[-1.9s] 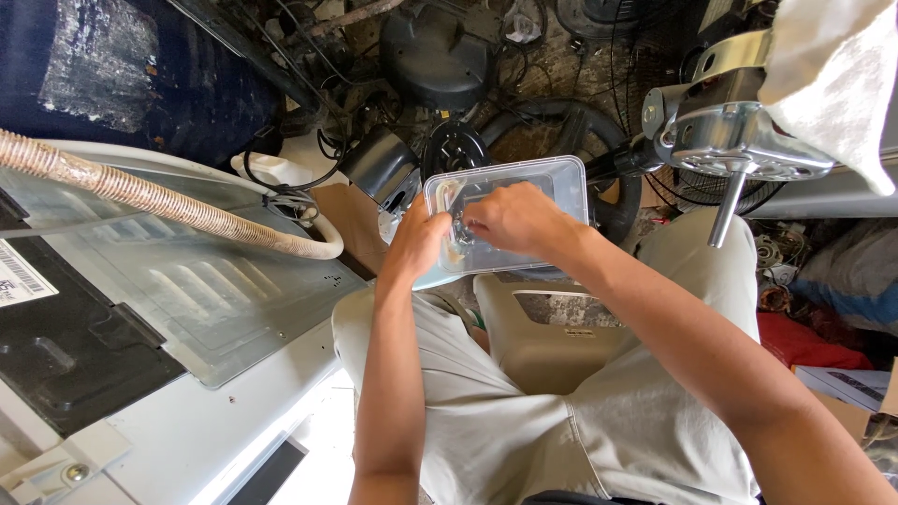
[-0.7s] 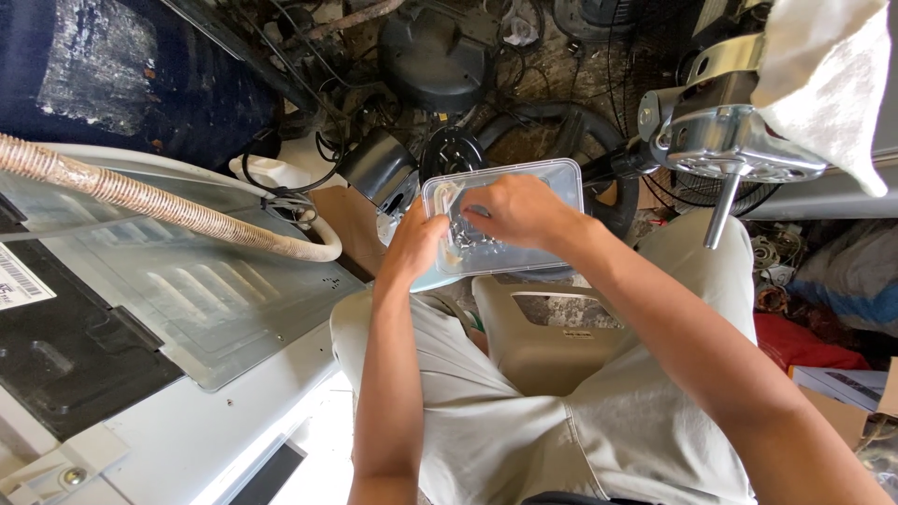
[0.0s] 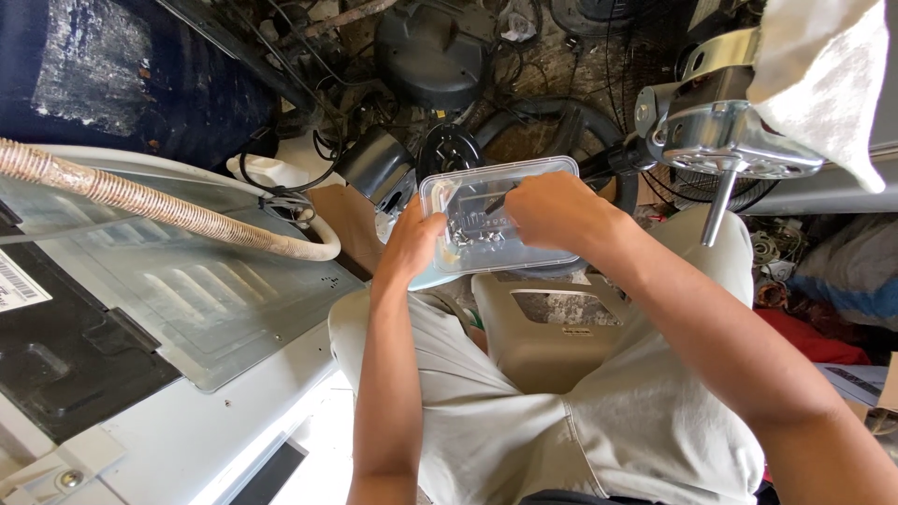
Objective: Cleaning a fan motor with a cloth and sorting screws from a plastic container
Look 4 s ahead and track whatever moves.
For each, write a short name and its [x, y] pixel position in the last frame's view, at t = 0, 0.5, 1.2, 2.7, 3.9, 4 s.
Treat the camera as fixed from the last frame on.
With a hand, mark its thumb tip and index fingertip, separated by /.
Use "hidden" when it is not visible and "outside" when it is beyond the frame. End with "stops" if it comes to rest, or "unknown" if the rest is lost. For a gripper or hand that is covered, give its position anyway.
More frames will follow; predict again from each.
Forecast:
handful of small screws: hidden hidden [505, 202] hidden [475, 210] [475, 211]
right hand: [525, 226]/[527, 226] [503, 217]/[516, 215] [511, 207]/[469, 199] [495, 206]/[469, 190] [482, 211]/[467, 211] [480, 210]/[466, 212]

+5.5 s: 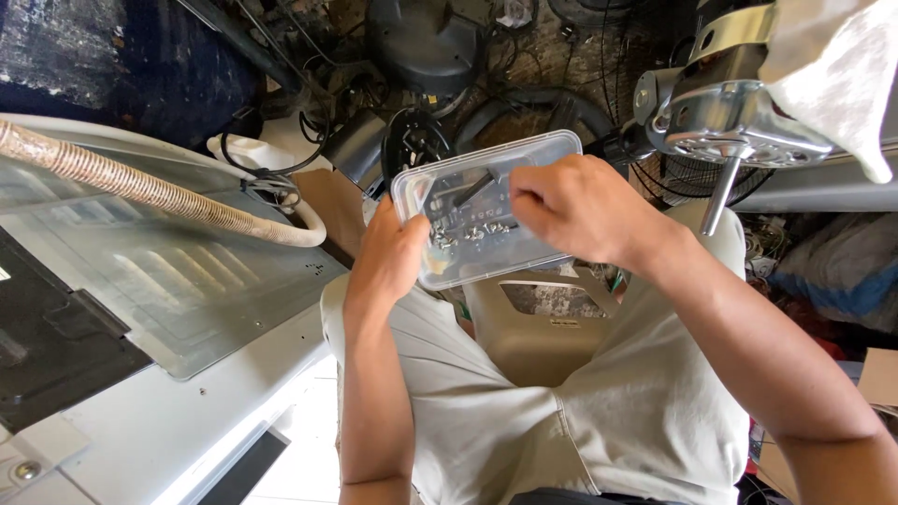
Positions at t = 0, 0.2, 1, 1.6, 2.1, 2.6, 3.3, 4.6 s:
black perforated motor cover: [415, 149] [403, 152] [370, 141] [383, 154] [385, 155] [385, 156] [397, 159] [397, 161]
left hand: [428, 236]/[423, 209] [403, 234]/[403, 224] [366, 216]/[375, 245] [369, 229]/[372, 264] [368, 230]/[373, 256] [371, 230]/[375, 259] [381, 225]/[381, 263] [379, 228]/[383, 270]
right hand: [525, 190]/[538, 222] [524, 208]/[533, 230] [549, 215]/[523, 230] [552, 211]/[539, 239] [545, 231]/[515, 234] [542, 223]/[523, 236] [494, 243]/[493, 250] [516, 232]/[510, 238]

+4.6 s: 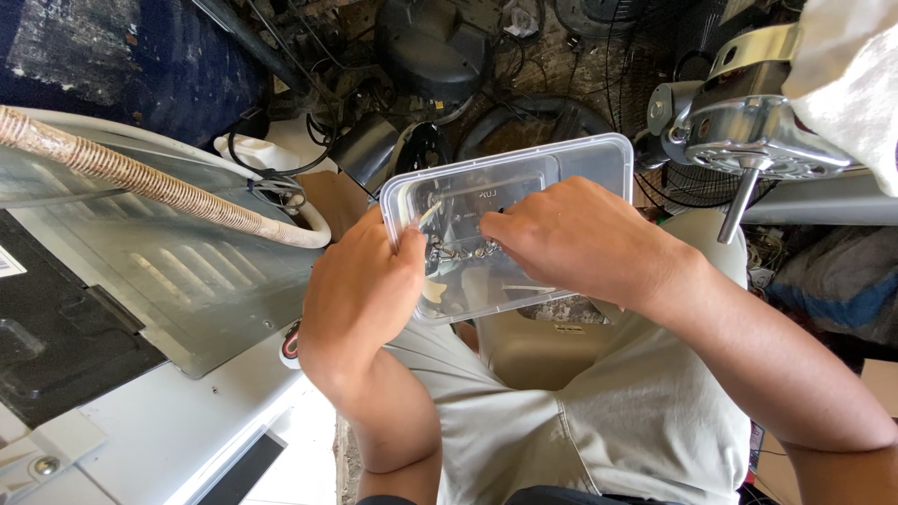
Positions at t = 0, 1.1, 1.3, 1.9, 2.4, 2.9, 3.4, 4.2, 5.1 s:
clear plastic container: [507, 227] [508, 246] [510, 246] [510, 260] [501, 266] stops
screwdriver with red and white handle: [292, 346] [293, 344] [295, 342] [297, 336] [301, 326] [299, 325] stops
handful of small screws: hidden hidden hidden [482, 267] [516, 260] [510, 274] [512, 271] [506, 270] [503, 268]
left hand: [401, 228]/[401, 270] [413, 237]/[406, 252] [414, 236]/[407, 251] [419, 236]/[414, 252] [418, 233]/[416, 253] [404, 226]/[402, 266] [400, 231]/[394, 264] stops
right hand: [532, 235]/[526, 241] [472, 261]/[486, 262] [477, 260]/[494, 262] [475, 275]/[481, 273] [510, 219]/[517, 247] [521, 245]/[449, 245] [530, 247]/[462, 240] [519, 277]/[459, 239] [517, 268]/[458, 236]

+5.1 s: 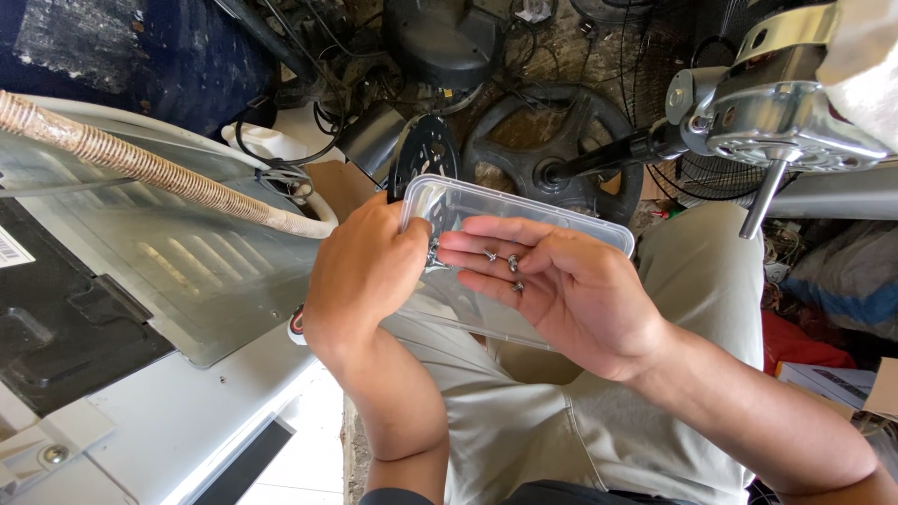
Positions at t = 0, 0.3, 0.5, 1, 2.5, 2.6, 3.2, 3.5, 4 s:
clear plastic container: [511, 260] [510, 260] [510, 261] [510, 260] [507, 247] [507, 246] [515, 238] stops
left hand: [401, 226]/[399, 260] [400, 225]/[398, 260] [407, 222]/[409, 249] [404, 225]/[396, 259] [411, 231]/[408, 251] [409, 232]/[408, 249] [418, 235]/[407, 242] stops
right hand: [525, 266]/[465, 232] [512, 254]/[463, 236] [508, 250]/[464, 237] [536, 244]/[467, 234] [537, 236]/[528, 229] [545, 226]/[527, 221] [559, 225]/[532, 230] [550, 228]/[551, 239] [538, 234]/[550, 234]

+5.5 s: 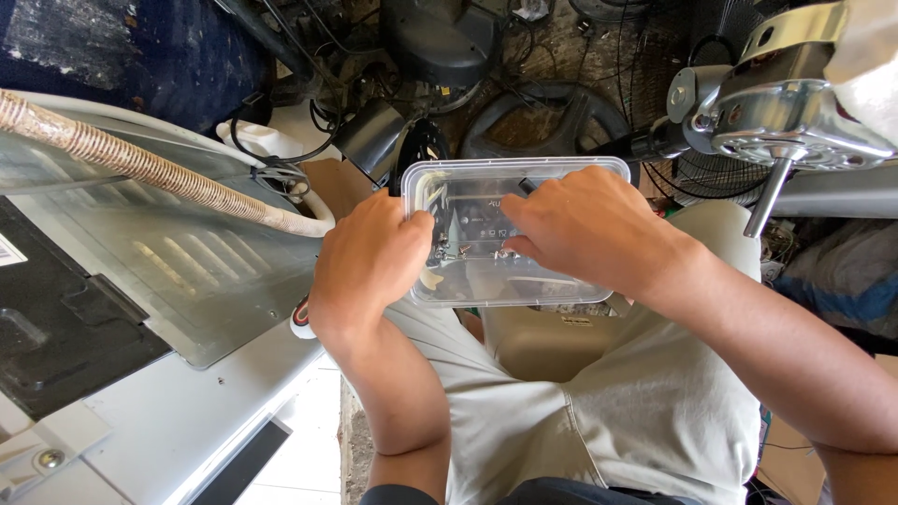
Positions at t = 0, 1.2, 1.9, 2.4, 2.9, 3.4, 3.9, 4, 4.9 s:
clear plastic container: [514, 231] [513, 233] [511, 240] [511, 249] [515, 246] [513, 252] [515, 252] [516, 251] [503, 241]
handful of small screws: hidden hidden hidden hidden hidden hidden hidden [472, 261] [530, 243]
left hand: [422, 225]/[406, 230] [421, 224]/[408, 231] [419, 222]/[406, 234] [418, 224]/[409, 238] [421, 218]/[411, 230] [422, 221]/[413, 230] [421, 218]/[414, 229] [421, 219]/[416, 231] [402, 216]/[384, 233]
right hand: [521, 244]/[535, 223] [498, 249]/[521, 231] [488, 249]/[494, 230] [481, 250]/[467, 253] [486, 245]/[480, 246] [478, 252]/[477, 255] [481, 252]/[486, 255] [489, 257]/[488, 260] [547, 233]/[486, 221]

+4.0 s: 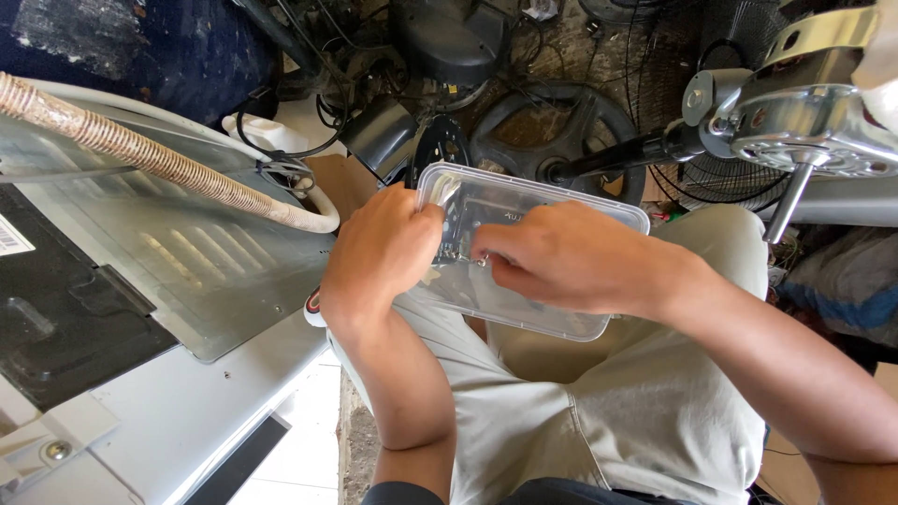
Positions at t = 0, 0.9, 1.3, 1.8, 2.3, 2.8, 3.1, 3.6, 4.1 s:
clear plastic container: [526, 251] [513, 241] [511, 240] [512, 237] [494, 229] [484, 221] [482, 205] [481, 220] [449, 244]
black perforated motor cover: [438, 164] [434, 159] [433, 159] [437, 158] [426, 166] [412, 174] [401, 175] [391, 176] [416, 158]
screwdriver with red and white handle: [313, 307] [313, 300] [313, 299] [315, 294] [315, 290] [320, 291] [333, 248] [353, 180] [397, 165]
handful of small screws: [481, 260] [543, 243] [537, 238] [538, 234] hidden hidden hidden hidden hidden
left hand: [432, 216]/[425, 229] [413, 213]/[394, 230] [410, 212]/[389, 230] [410, 210]/[391, 227] [399, 217]/[381, 212] [404, 212]/[404, 223] [431, 194]/[403, 205] [373, 194]/[392, 184] [409, 174]/[427, 166]
right hand: [499, 256]/[498, 260] [560, 234]/[499, 220] [563, 215]/[488, 208] [552, 241]/[496, 209] [593, 193]/[630, 241] [542, 244]/[559, 263] [546, 208]/[558, 230] [511, 230]/[513, 239] [475, 244]/[485, 249]

